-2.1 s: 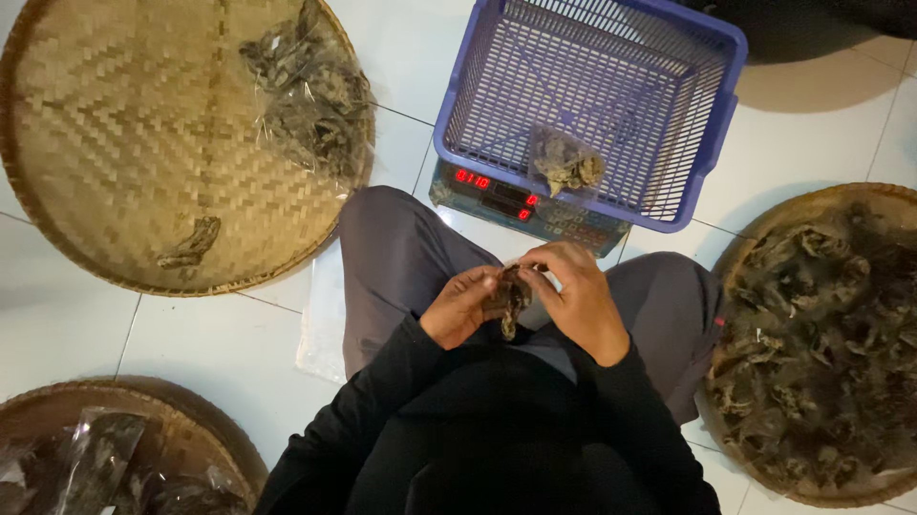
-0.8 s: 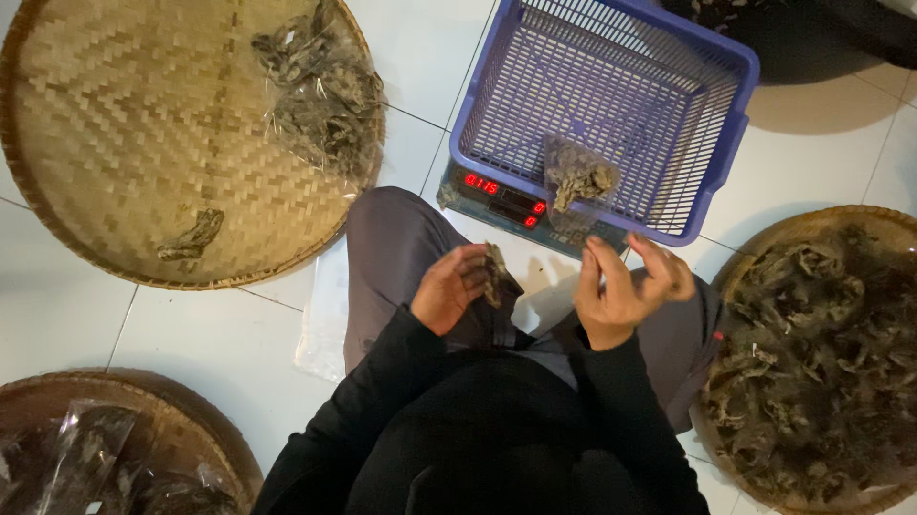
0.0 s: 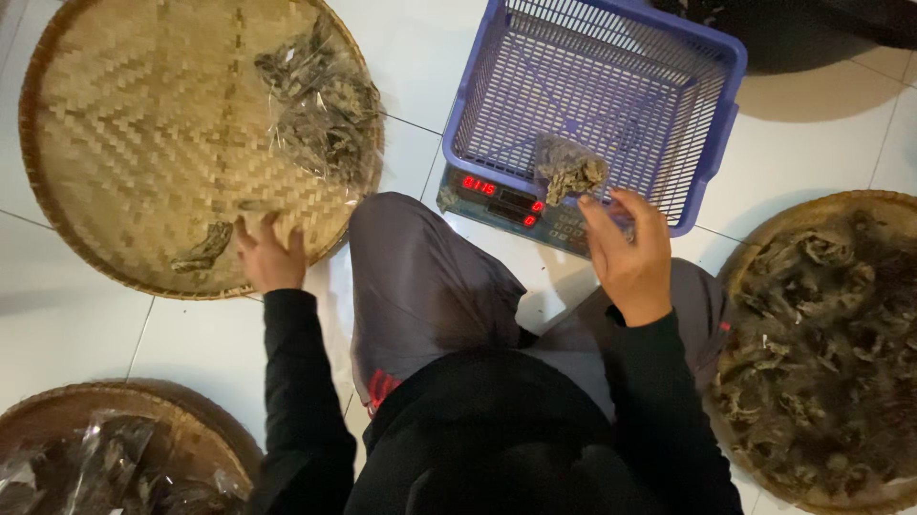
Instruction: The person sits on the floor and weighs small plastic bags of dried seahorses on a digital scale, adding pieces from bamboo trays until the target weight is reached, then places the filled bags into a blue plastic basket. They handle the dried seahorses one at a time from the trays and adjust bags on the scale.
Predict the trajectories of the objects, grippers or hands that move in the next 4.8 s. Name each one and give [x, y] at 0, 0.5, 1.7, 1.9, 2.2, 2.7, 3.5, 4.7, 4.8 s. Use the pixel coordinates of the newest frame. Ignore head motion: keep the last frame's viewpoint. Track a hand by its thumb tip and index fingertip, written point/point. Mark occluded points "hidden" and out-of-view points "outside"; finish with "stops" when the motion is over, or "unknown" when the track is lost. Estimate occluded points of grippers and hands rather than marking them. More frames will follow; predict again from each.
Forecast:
clear bag of dried seahorses: [570, 170] [627, 182] hidden hidden hidden hidden hidden hidden hidden
clear bag of dried seahorses: [297, 66] [297, 66] [297, 66] [297, 66] [297, 66] [297, 66] [291, 59] [425, 12] [516, 38]
left hand: [295, 229]/[272, 214] [406, 215]/[386, 190] [389, 214]/[370, 193] [388, 214]/[369, 193] [386, 215]/[366, 192] [358, 198]/[341, 183] [332, 63]/[339, 36] outside outside/[459, 1]
right hand: [593, 224]/[590, 204] [705, 191]/[713, 194] outside outside outside unknown

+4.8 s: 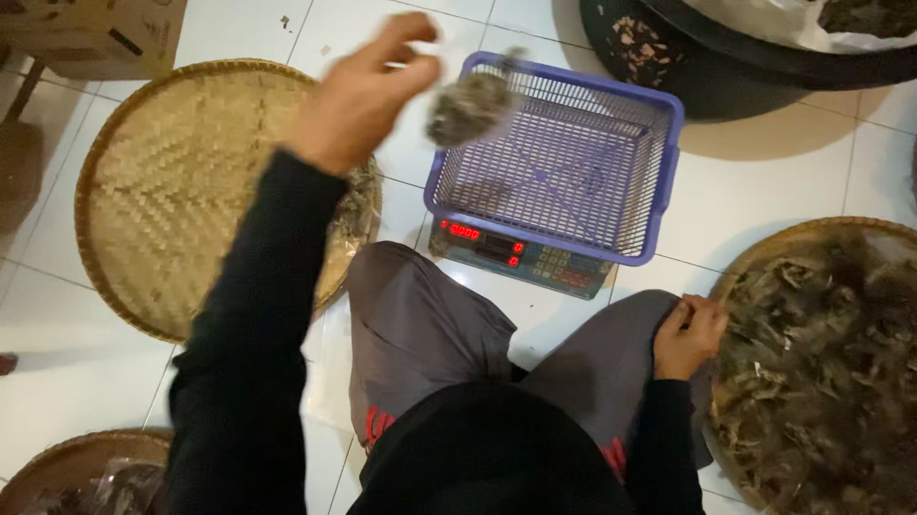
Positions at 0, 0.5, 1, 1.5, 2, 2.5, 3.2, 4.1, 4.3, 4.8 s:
clear bag of dried seahorses: [471, 107] [554, 202] [543, 226] stops
small dark dried seahorse piece: [281, 234] [281, 234] [281, 234] [281, 234] [281, 234] [282, 231] [452, 283] [539, 220] hidden hidden
left hand: [411, 80]/[418, 84] [503, 205]/[512, 202] [495, 234]/[512, 227] [292, 216]/[282, 197] [296, 284]/[275, 275] [301, 231]/[289, 216] [443, 289]/[442, 279] [293, 292]/[277, 283] [290, 296]/[275, 287] [229, 304]/[212, 292]
right hand: [685, 303]/[687, 300] [686, 309]/[688, 303] [685, 306]/[686, 300] [693, 307]/[696, 299] [693, 306]/[695, 298] [690, 309]/[690, 304] [572, 303]/[587, 287] [542, 224]/[549, 214] [548, 228]/[561, 219] [634, 258]/[636, 255]

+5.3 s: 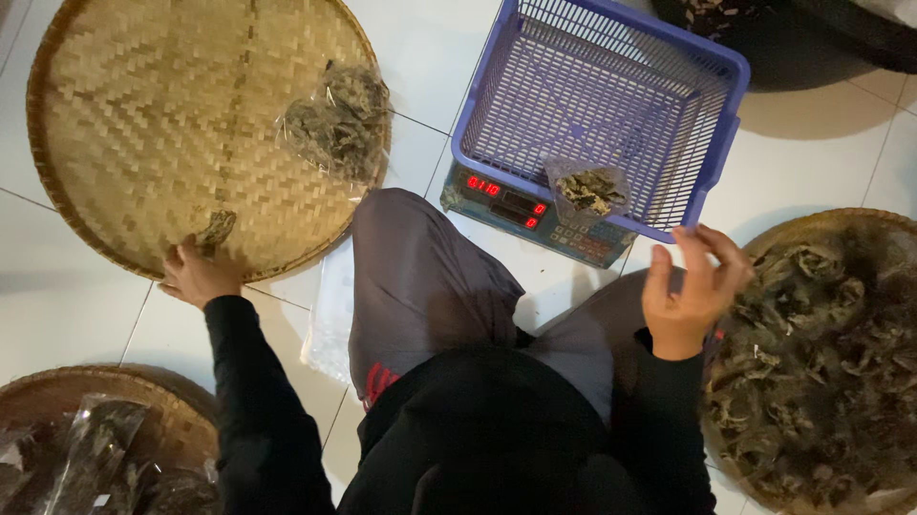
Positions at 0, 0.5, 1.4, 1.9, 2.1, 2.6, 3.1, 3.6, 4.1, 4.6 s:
large tan dried seahorse piece: [213, 233] [213, 233] [337, 190] [491, 217] [497, 227] [494, 228] [499, 247] [501, 304] [317, 234] [243, 237]
left hand: [225, 245]/[191, 232] [179, 258]/[146, 246] [352, 212]/[342, 190] [507, 242]/[508, 221] [507, 236]/[511, 219] [508, 243]/[508, 228] [510, 264]/[513, 246] [505, 318]/[499, 303] [342, 242]/[341, 234] [259, 244]/[241, 243]
right hand: [663, 242]/[678, 232] [675, 234]/[676, 225] [590, 264]/[593, 261] [513, 267]/[531, 231] [538, 260]/[547, 235] [538, 261]/[553, 238] [534, 286]/[537, 258] [538, 340]/[528, 319] [620, 224]/[618, 202] [698, 241]/[701, 227]

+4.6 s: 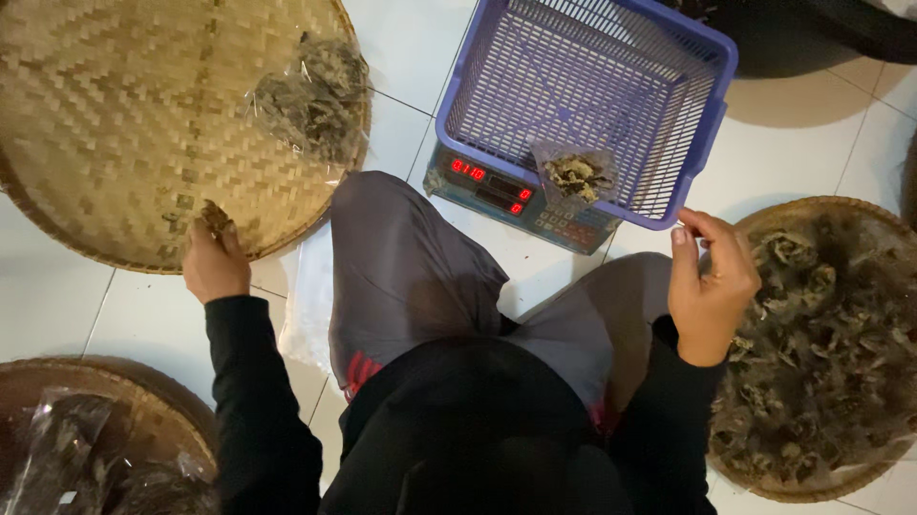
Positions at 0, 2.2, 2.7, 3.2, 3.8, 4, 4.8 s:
clear bag of dried seahorses: [281, 103] [281, 103] [281, 103] [281, 103] [281, 103] [284, 97] [309, 72]
large tan dried seahorse piece: [213, 220] [226, 195] stops
left hand: [231, 228]/[211, 227] [349, 199]/[332, 184] [354, 196]/[333, 178] [270, 151]/[255, 134] [377, 93]/[359, 68] [335, 115]/[306, 89] [265, 45]/[256, 50]

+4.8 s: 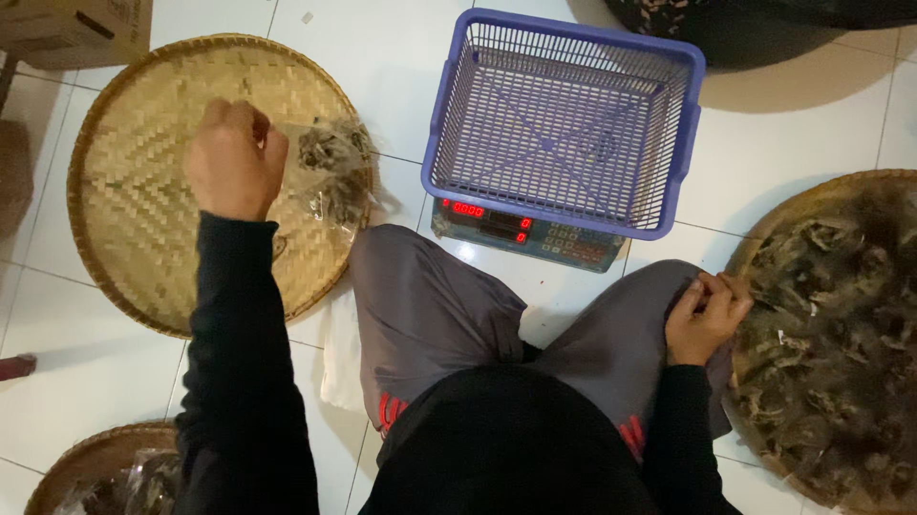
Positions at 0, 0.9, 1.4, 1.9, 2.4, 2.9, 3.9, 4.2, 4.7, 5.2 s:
clear bag of dried seahorses: [309, 149] [550, 198] [542, 176] [542, 176] [542, 176] [539, 174] [595, 150] [782, 141] hidden hidden
left hand: [268, 136]/[261, 142] [551, 182]/[541, 176] [489, 188]/[478, 151] [281, 262]/[273, 261] [385, 218]/[375, 206] [402, 219]/[391, 206] [399, 223]/[389, 211] [399, 225]/[388, 212] [394, 227]/[383, 216] [385, 227]/[373, 216]
right hand: [699, 284]/[704, 276] [702, 291]/[705, 284] [705, 289]/[707, 283] [704, 288]/[710, 279] [587, 253]/[576, 225] [579, 231]/[570, 210] [647, 131]/[649, 125] [902, 173]/[889, 169] outside outside

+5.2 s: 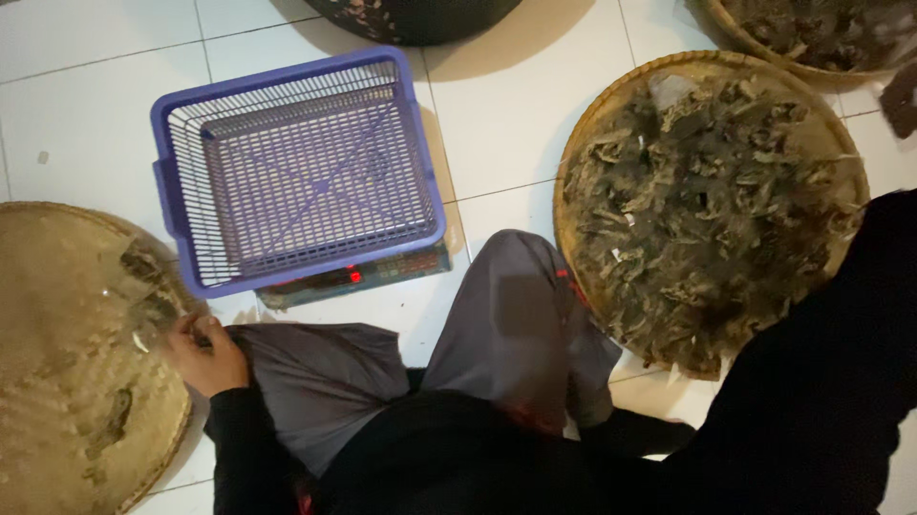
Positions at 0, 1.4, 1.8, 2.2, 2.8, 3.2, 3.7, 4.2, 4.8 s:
clear bag of dried seahorses: [142, 263] [142, 263] [142, 263] [132, 257] [81, 273] [129, 194] [325, 189] [332, 230] [337, 229]
left hand: [210, 321]/[192, 316] [176, 319]/[156, 321] [166, 285]/[146, 271] [162, 258]/[162, 254] [28, 278]/[23, 277] [32, 217]/[26, 219] [270, 209]/[267, 197] [265, 270]/[271, 249] [109, 362]/[91, 356]
right hand: [901, 132]/[891, 131] [532, 249]/[540, 233] [520, 245]/[521, 229] [516, 246]/[517, 235] stops

